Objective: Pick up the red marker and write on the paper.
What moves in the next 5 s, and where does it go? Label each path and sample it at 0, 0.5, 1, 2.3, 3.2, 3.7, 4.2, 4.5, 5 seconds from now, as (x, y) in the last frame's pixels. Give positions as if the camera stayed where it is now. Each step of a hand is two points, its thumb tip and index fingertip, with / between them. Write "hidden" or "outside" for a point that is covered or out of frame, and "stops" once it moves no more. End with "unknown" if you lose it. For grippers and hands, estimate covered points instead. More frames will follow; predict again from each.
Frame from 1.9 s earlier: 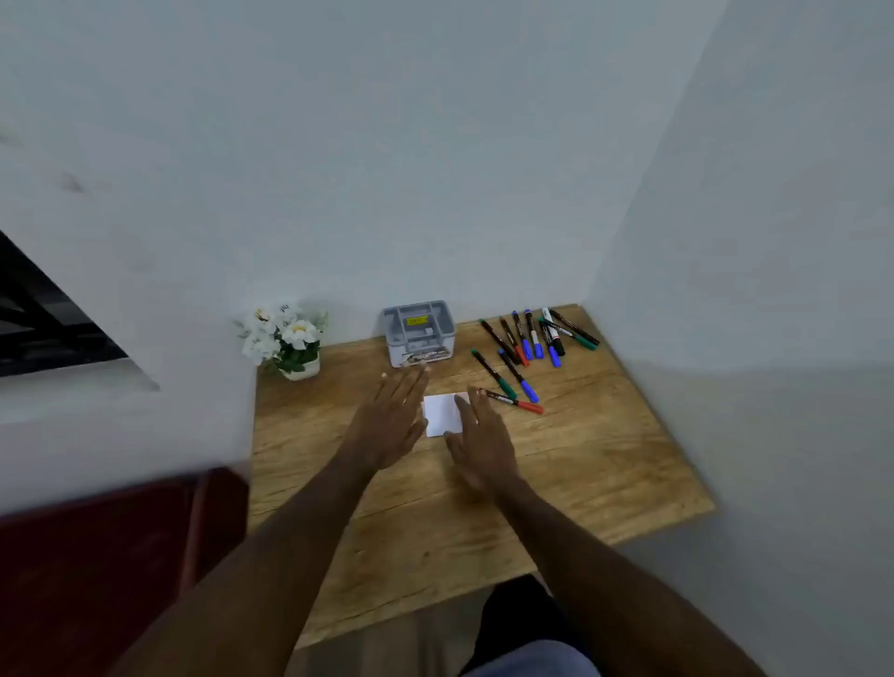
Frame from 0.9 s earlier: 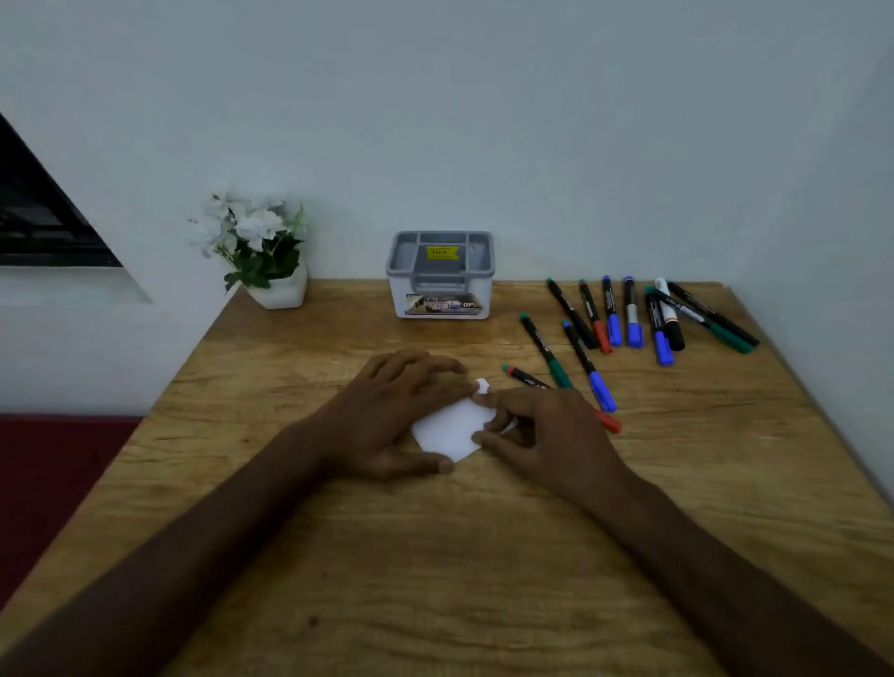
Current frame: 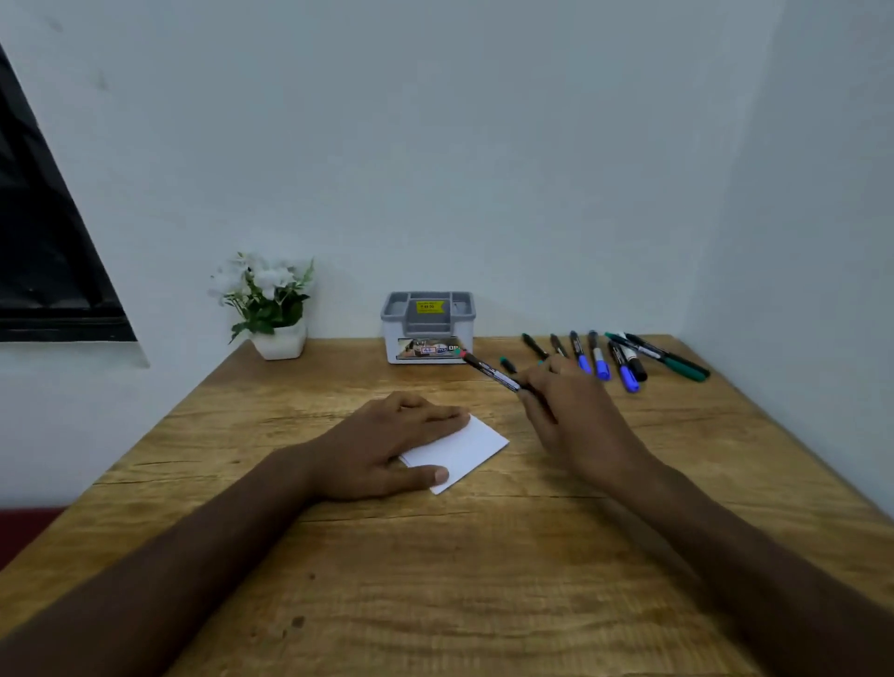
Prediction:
red marker with black barrel: (508, 382) (508, 358) (475, 369) (500, 376) (478, 402) (476, 405) (473, 419) stops
red marker cap: (534, 415) (508, 405) (477, 415) (416, 394) (403, 389) stops
left hand: (444, 468)/(468, 412) (443, 474)/(463, 405) (446, 476)/(459, 421) (418, 447)/(422, 413) (412, 455)/(411, 407) (412, 459)/(418, 409) (408, 462)/(416, 409) (409, 463)/(414, 411) (409, 466)/(419, 403)
right hand: (523, 390)/(510, 383) (503, 356)/(481, 347) (474, 348)/(448, 356) (490, 363)/(462, 389) (442, 437)/(436, 430) (441, 441)/(432, 439) (432, 446)/(433, 452) (429, 448)/(427, 452) (427, 451)/(425, 456)

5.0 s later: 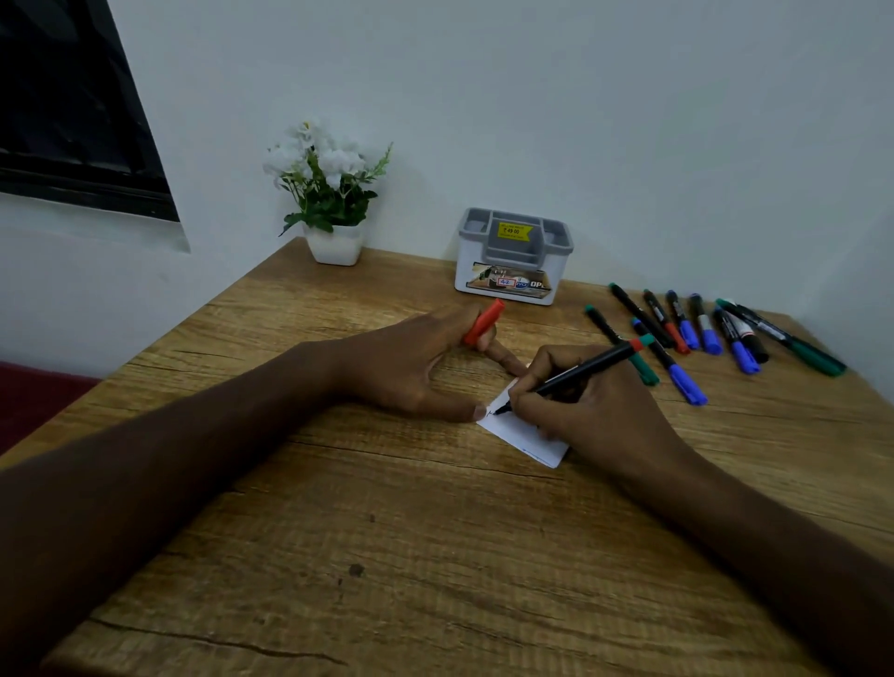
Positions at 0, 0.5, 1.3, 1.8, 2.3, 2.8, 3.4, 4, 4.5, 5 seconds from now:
red marker with black barrel: (573, 375) (574, 371) (575, 364) (580, 361) (585, 360) (585, 359) (587, 354) (603, 344) (587, 352) (592, 350)
right hand: (514, 398)/(513, 403) (518, 394)/(515, 398) (519, 388)/(523, 395) (523, 386)/(527, 393) (523, 381)/(527, 387) (526, 380)/(529, 385) (528, 376)/(530, 380) (546, 360)/(552, 355) (547, 370)/(543, 373) (554, 368)/(551, 374)

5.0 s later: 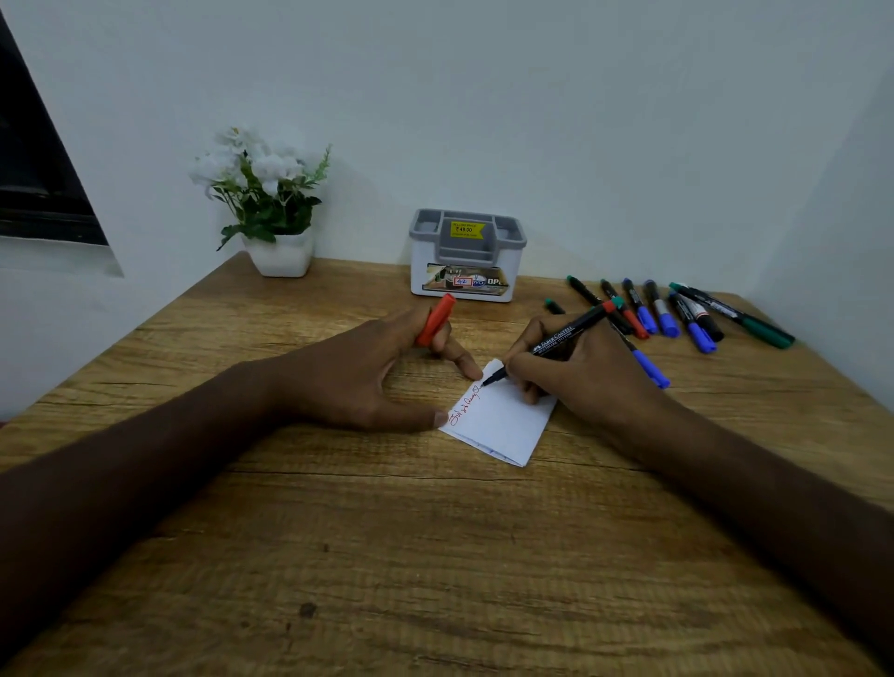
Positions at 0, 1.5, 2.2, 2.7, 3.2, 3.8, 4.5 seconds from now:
red marker with black barrel: (552, 342) (559, 337) (560, 331) (565, 328) (591, 310) (577, 293) (543, 312)
red marker cap: (436, 320) (437, 320) (439, 323) (441, 322) (442, 322) (463, 326) (479, 329)
left hand: (449, 413)/(455, 354) (449, 414)/(458, 355) (449, 415)/(450, 359) (451, 415)/(452, 359) (455, 397)/(449, 361) (463, 339)/(478, 362) (471, 330)/(473, 346)
right hand: (516, 365)/(513, 371) (520, 357)/(521, 366) (523, 351)/(521, 359) (525, 349)/(524, 353) (541, 328)/(546, 311) (538, 308)/(528, 299) (501, 324)/(492, 322)

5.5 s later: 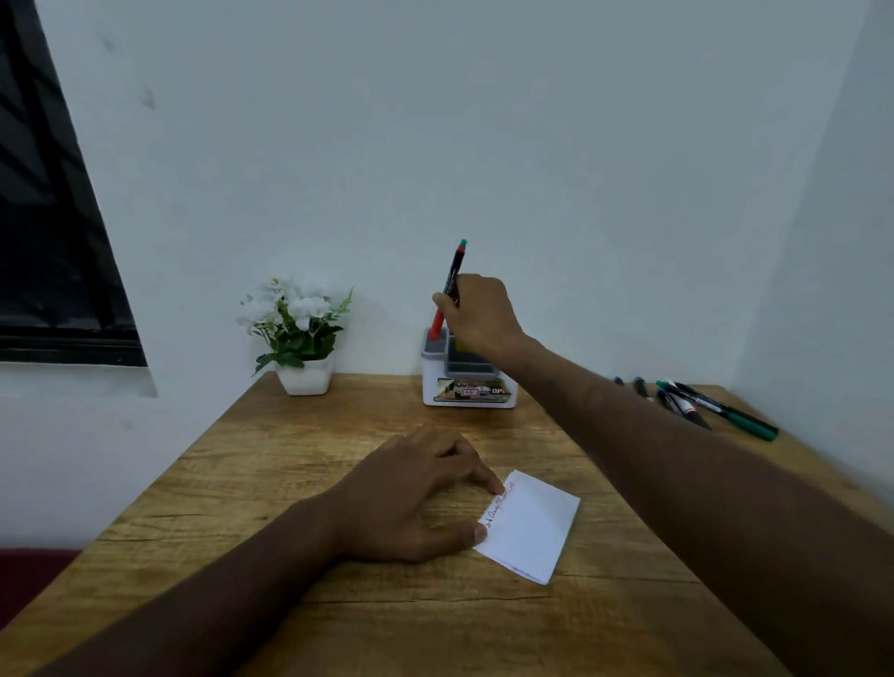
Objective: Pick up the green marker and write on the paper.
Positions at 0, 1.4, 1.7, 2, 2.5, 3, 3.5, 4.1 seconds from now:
red marker with black barrel: (448, 289) (431, 350) stops
green marker with black barrel: hidden (548, 404) (527, 451) (526, 447) (579, 402) (551, 460) (547, 471) (547, 469)
green marker cap: hidden (577, 460) (486, 482) (485, 465) (455, 457) stops
left hand: (489, 528)/(505, 481) (490, 531)/(505, 444) (491, 497)/(490, 472) (477, 467)/(473, 474) (485, 511)/(474, 487) (481, 524)/(486, 479) (478, 520)/(469, 479) (476, 521)/(480, 472)
right hand: (437, 292)/(448, 308) (557, 420)/(545, 401) (500, 481)/(499, 461) (509, 456)/(489, 450) (571, 402)/(541, 422) (516, 509)/(507, 511) (509, 511)/(502, 512) (504, 510)/(502, 511)

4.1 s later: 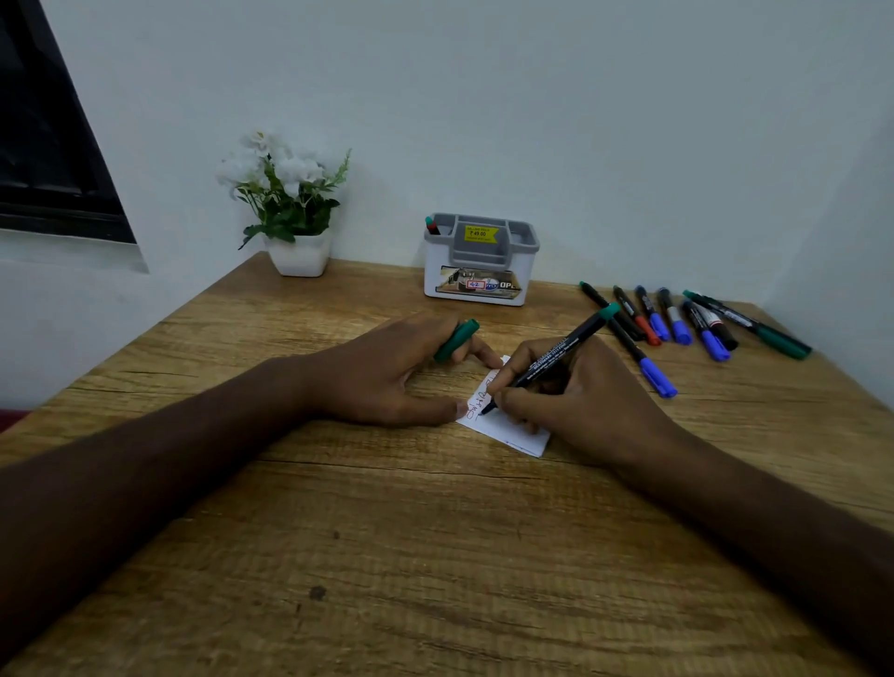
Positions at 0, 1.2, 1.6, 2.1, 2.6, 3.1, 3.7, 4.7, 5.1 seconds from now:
green marker with black barrel: (549, 359) (556, 352) (556, 352) (558, 347) (559, 346) (562, 341) (565, 338) (586, 321) (569, 323)
green marker cap: (457, 339) (457, 340) (456, 341) (458, 342) (457, 341) (458, 340) (459, 342) (472, 347) (473, 350)
left hand: (466, 403)/(476, 357) (471, 400)/(501, 355) (470, 404)/(485, 357) (467, 404)/(477, 355) (468, 406)/(467, 359) (469, 405)/(465, 361) (474, 405)/(481, 361) (490, 402)/(505, 372) (488, 404)/(477, 369)
right hand: (497, 392)/(495, 393) (503, 386)/(501, 386) (502, 384)/(501, 382) (505, 379)/(502, 379) (509, 379)/(507, 381) (513, 375)/(509, 372) (514, 371)/(514, 368) (561, 324)/(547, 320) (543, 332)/(535, 322)

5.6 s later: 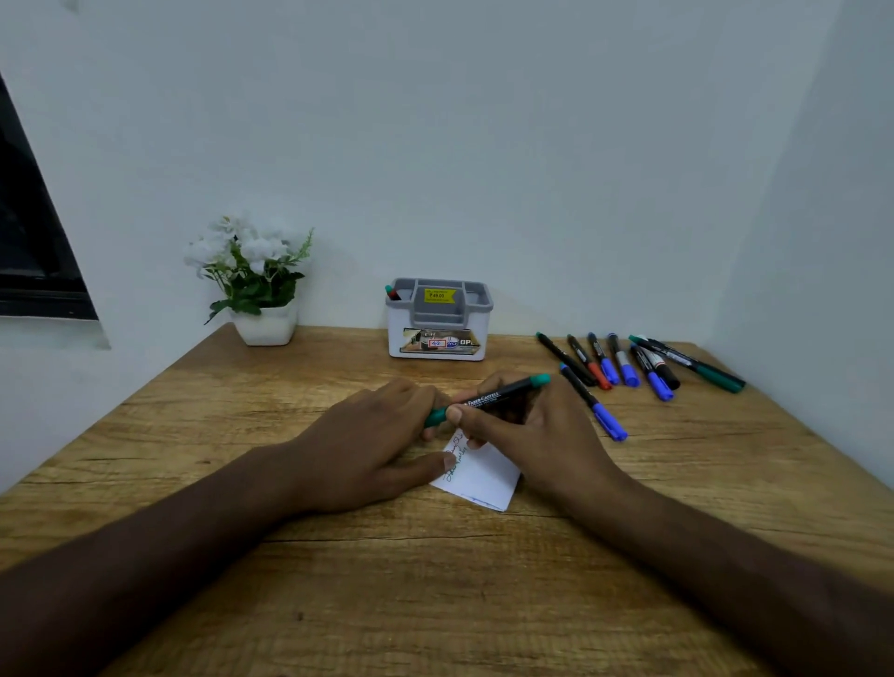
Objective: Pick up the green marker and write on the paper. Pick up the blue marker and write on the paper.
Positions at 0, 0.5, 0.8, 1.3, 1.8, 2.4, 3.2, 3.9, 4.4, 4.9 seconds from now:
green marker with black barrel: (487, 399) (511, 350) (525, 224) (466, 276) stops
blue marker with black barrel: (592, 402) (592, 402) (592, 402) (592, 402) (584, 397) (497, 376) (497, 389) (528, 370) (513, 392) (514, 391)
green marker cap: (437, 416) (461, 378) (494, 256) hidden hidden hidden hidden hidden hidden hidden
blue marker cap: (610, 423) (610, 423) (610, 423) (610, 423) (546, 419) (459, 413) (447, 407) (418, 399) (427, 405) (427, 405)
left hand: (454, 458)/(439, 434) (458, 462)/(474, 401) (459, 461)/(475, 403) (457, 459)/(472, 413) (449, 453)/(472, 433) (455, 419)/(464, 416) (444, 408)/(458, 420) (451, 433)/(436, 430) (455, 469)/(436, 436) (456, 468)/(437, 438)
right hand: (453, 410)/(463, 396) (500, 348)/(489, 361) (514, 226)/(514, 246) (481, 270)/(494, 282) (572, 395)/(573, 396) (482, 379)/(478, 376) (480, 389)/(460, 385) (518, 354)/(501, 384) (478, 416)/(476, 418) (476, 414)/(474, 417)

